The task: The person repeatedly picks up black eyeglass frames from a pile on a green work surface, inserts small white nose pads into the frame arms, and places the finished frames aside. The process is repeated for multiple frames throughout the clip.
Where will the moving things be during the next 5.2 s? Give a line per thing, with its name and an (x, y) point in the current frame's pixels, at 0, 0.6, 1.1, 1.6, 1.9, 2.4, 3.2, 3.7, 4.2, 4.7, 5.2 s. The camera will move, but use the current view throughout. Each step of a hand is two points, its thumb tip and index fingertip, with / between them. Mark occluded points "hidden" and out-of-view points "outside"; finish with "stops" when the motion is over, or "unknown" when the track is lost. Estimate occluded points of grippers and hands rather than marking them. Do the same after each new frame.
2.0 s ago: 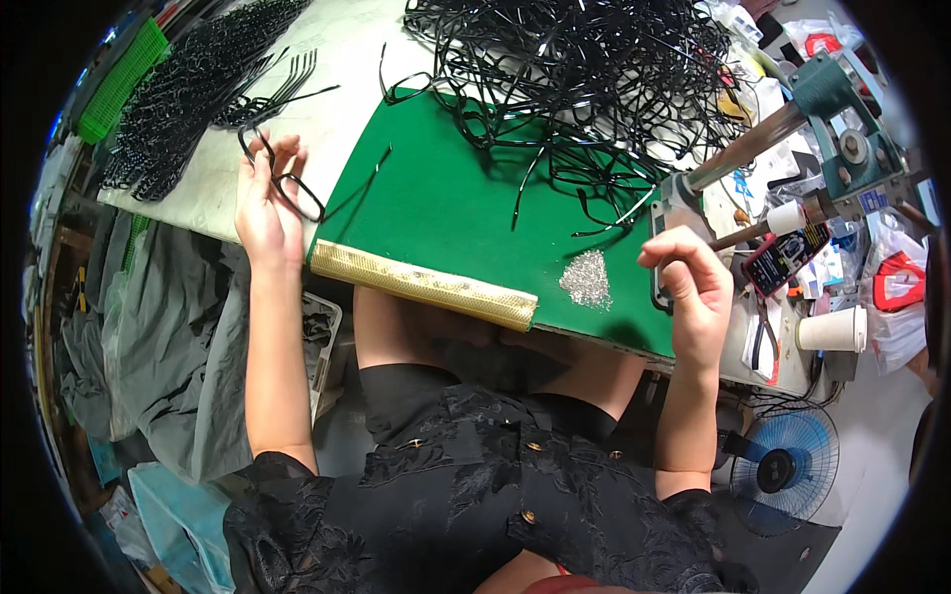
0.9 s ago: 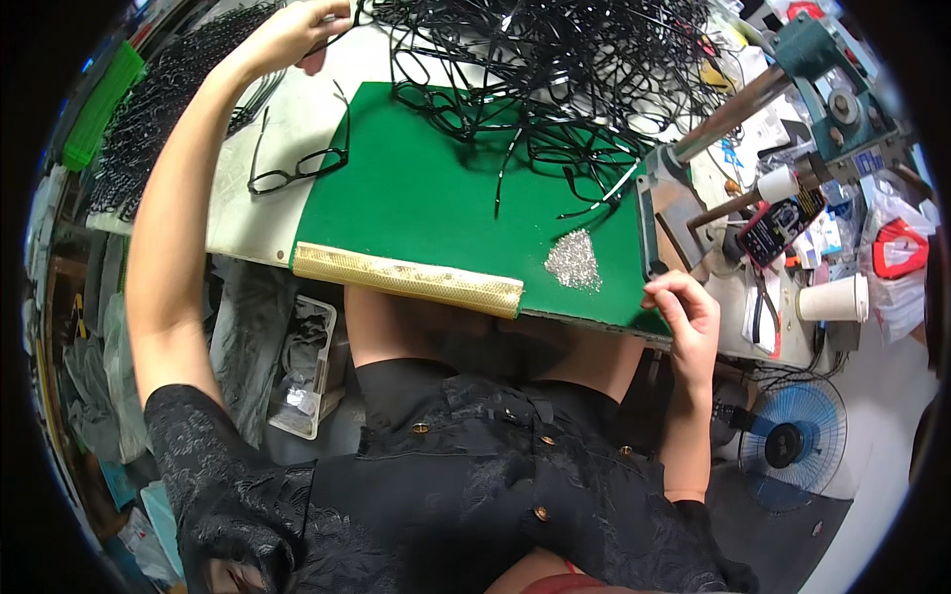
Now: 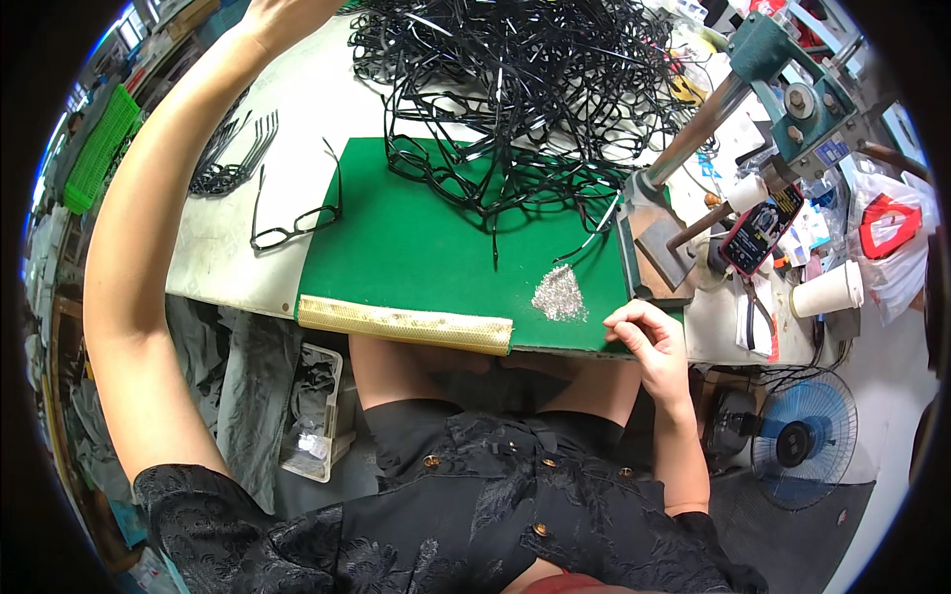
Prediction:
black eyeglass frame: hidden (315, 10) outside (433, 83) (421, 71) (465, 82) (385, 321) (440, 313) (447, 318) (450, 319) (456, 318)
black eyeglass frame: hidden hidden (388, 4) (403, 104) (343, 117) (349, 152) (360, 164) stops
left hand: outside outside outside (431, 65)/(424, 50) (384, 81)/(385, 27) (369, 148)/(381, 132) (410, 309)/(416, 240) (466, 303)/(464, 243) (478, 306)/(472, 251) (477, 313)/(479, 259) (483, 310)/(480, 254)
right hand: (615, 327)/(609, 325) (609, 328)/(602, 327) (602, 312)/(595, 310) (467, 84)/(465, 35) (502, 77)/(507, 67) (573, 153)/(588, 102) (616, 326)/(608, 303) (610, 334)/(609, 323) (609, 332)/(604, 323) (604, 331)/(609, 320) (596, 325)/(604, 320)

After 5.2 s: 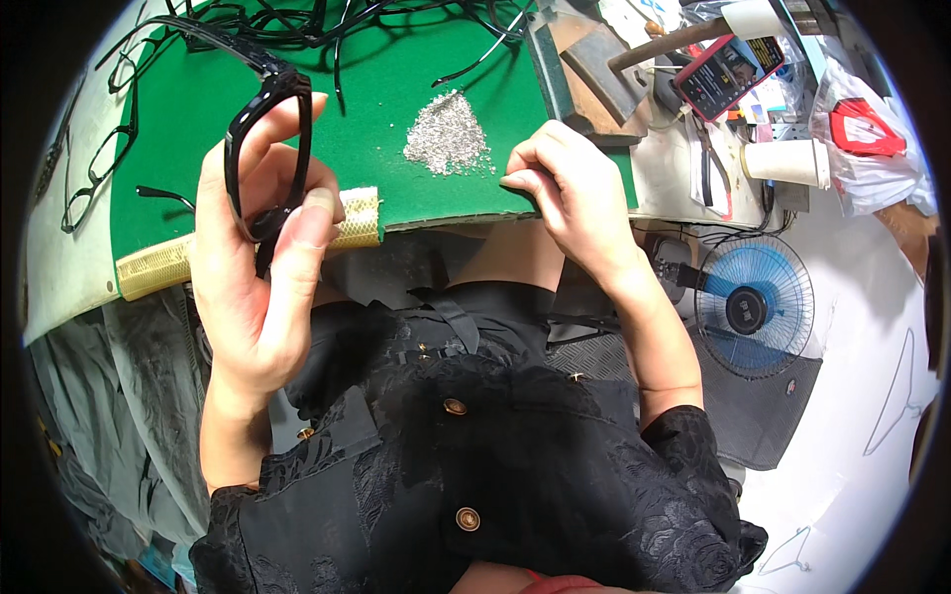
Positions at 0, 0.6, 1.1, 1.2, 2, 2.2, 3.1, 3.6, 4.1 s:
black eyeglass frame: (264, 226) (562, 333) (616, 305) (619, 307) (619, 312) (621, 313) (614, 309) (614, 307) (611, 301)
left hand: (308, 195)/(289, 97) (594, 344)/(601, 200) (639, 333)/(649, 230) (628, 330)/(639, 230) (676, 336)/(663, 255) (674, 336)/(665, 254) (651, 340)/(657, 253) (640, 327)/(646, 237) (649, 323)/(655, 237)
right hand: (511, 176)/(524, 168) (638, 158)/(634, 168) (684, 190)/(683, 192) (681, 191)/(680, 195) (708, 211)/(695, 206) (705, 210)/(696, 205) (676, 210)/(696, 205) (688, 198)/(691, 195) (681, 197)/(692, 185)

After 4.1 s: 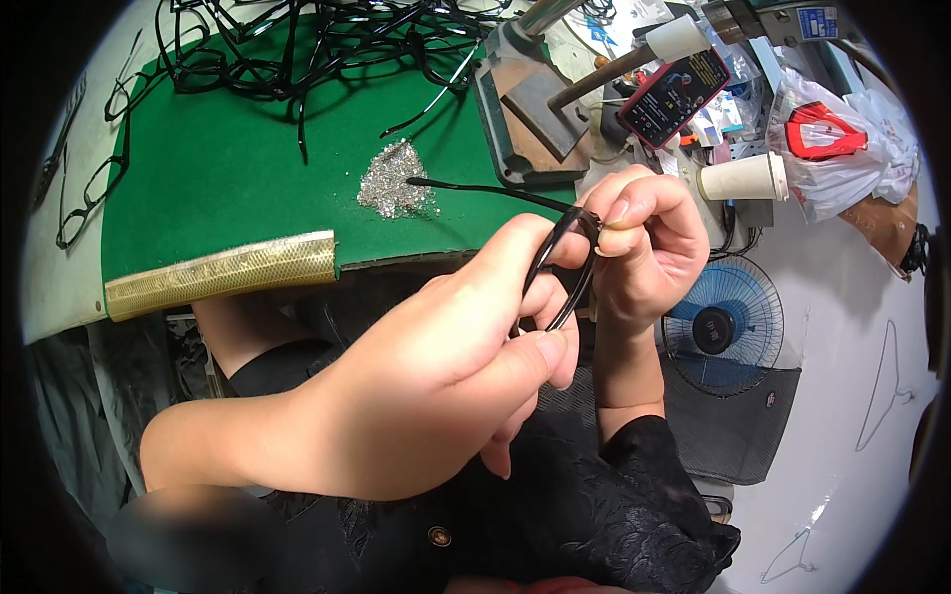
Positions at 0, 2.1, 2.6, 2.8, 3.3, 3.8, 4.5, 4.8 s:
black eyeglass frame: (532, 324) (669, 103) (652, 100) (676, 112) (613, 163) (288, 230) (142, 368) (166, 404)
left hand: (561, 340)/(574, 262) (712, 77)/(690, 66) (706, 56)/(683, 36) (684, 118)/(685, 87) (579, 195)/(610, 133) (121, 96)/outside (81, 301)/(57, 200) (79, 342)/(142, 261)

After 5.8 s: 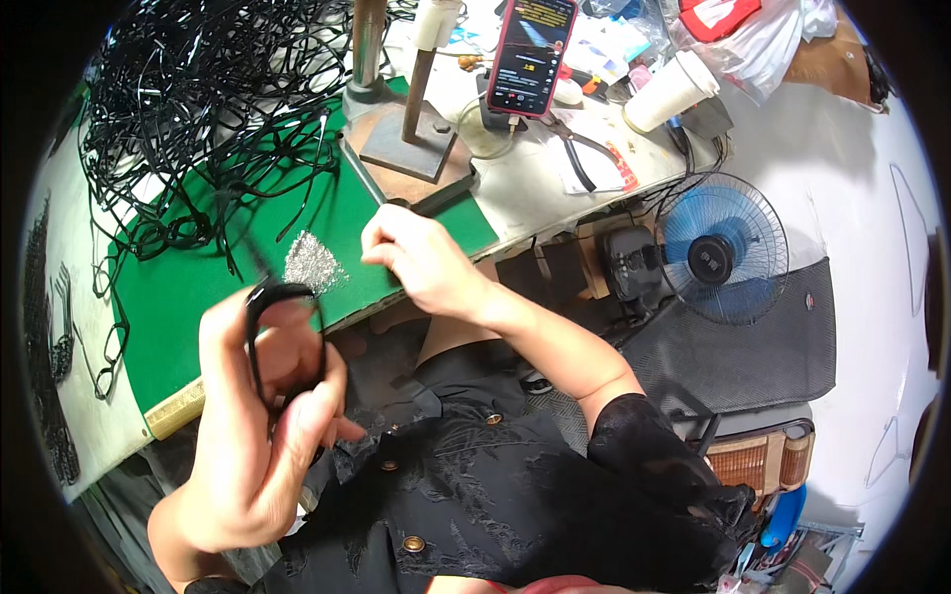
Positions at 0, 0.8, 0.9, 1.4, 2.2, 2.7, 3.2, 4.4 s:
black eyeglass frame: (278, 404) (447, 342) (447, 344) (442, 337) (428, 346) (419, 344) (414, 338) (232, 380)
left hand: (326, 395)/(298, 299) (461, 355)/(452, 279) (461, 356)/(452, 282) (453, 351)/(446, 283) (439, 359)/(454, 305) (428, 360)/(441, 296) (420, 351)/(434, 289) (234, 359)/(265, 279)
right hand: (372, 254)/(377, 252) (447, 223)/(459, 225) (446, 227)/(458, 228) (438, 229)/(449, 233) (431, 244)/(447, 233) (423, 232)/(435, 229) (424, 222)/(431, 213) (341, 286)/(348, 274)

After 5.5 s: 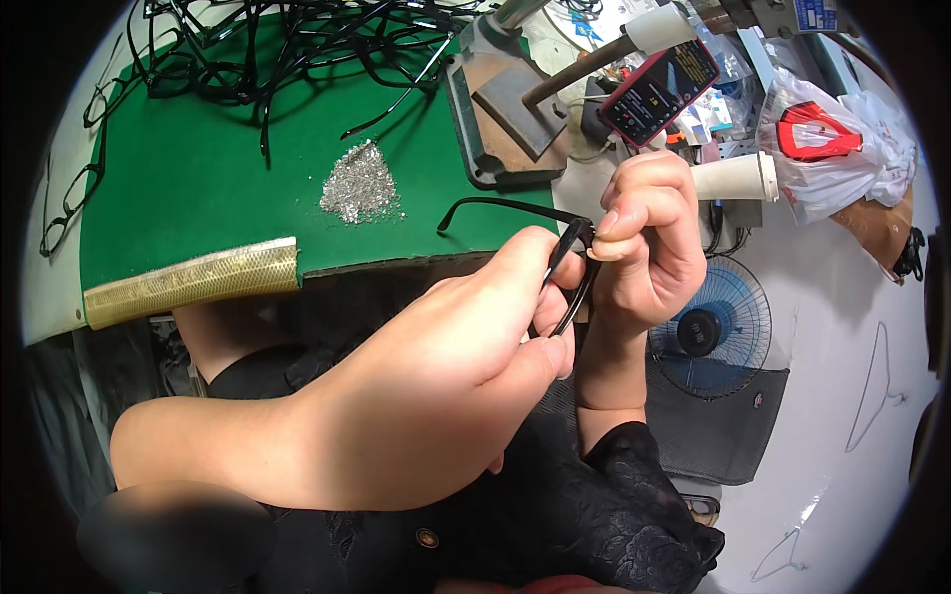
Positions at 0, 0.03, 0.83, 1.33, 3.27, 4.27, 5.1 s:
black eyeglass frame: (545, 330) (545, 330) (577, 287) (614, 109) (683, 106) (667, 149) (54, 242)
left hand: (565, 347)/(572, 294) (564, 347)/(572, 295) (621, 265)/(610, 232) (667, 63)/(650, 69) (703, 75)/(694, 79) (618, 169)/(634, 141) unknown
right hand: (588, 228)/(599, 217) (588, 228)/(598, 217) (614, 163)/(642, 164) (643, 155)/(647, 150) (915, 213)/(888, 184) (732, 113)/(713, 92) (467, 204)/(458, 189)

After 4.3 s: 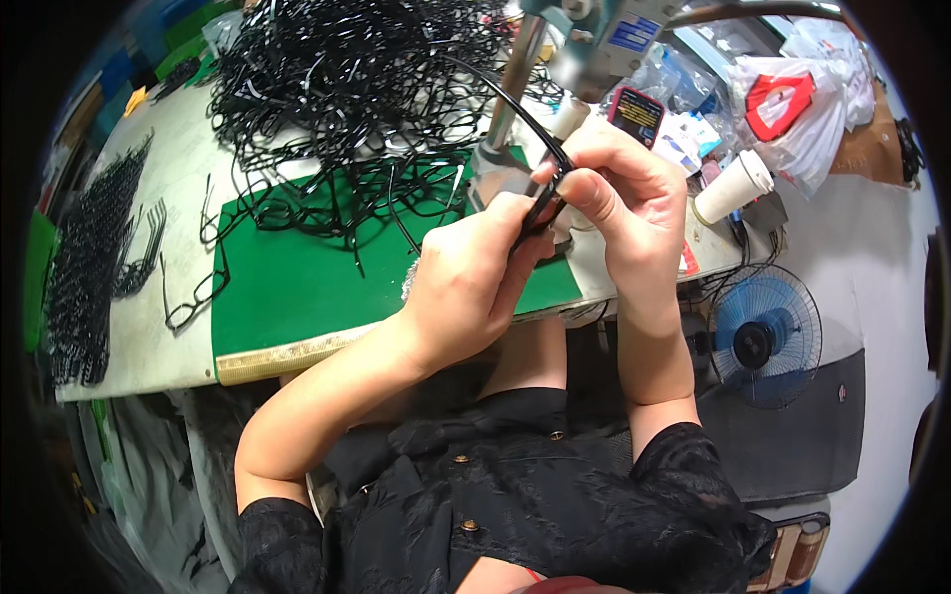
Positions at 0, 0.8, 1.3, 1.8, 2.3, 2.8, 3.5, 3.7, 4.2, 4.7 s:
black eyeglass frame: (532, 220) (193, 317) stops
black eyeglass frame: (226, 220) (226, 220) (202, 185) (225, 301) (301, 335) (319, 338) (318, 332) (317, 332) (325, 354) (509, 351)
left hand: (535, 237)/(533, 220) (166, 343)/(135, 342) (212, 151)/(214, 156) (190, 230)/(161, 170) (323, 328)/(297, 268) (343, 323)/(321, 261) (341, 326)/(331, 275) (341, 325)/(330, 276) (356, 330)/(329, 261) (508, 350)/(513, 293)
right hand: (545, 187)/(548, 176) (485, 283)/(482, 276) (489, 298)/(484, 294) (478, 303)/(474, 294) (488, 294)/(483, 288) (480, 291)/(476, 284) (474, 297)/(476, 287) (472, 296)/(476, 288) (479, 307)/(484, 298) (523, 272)/(527, 268)

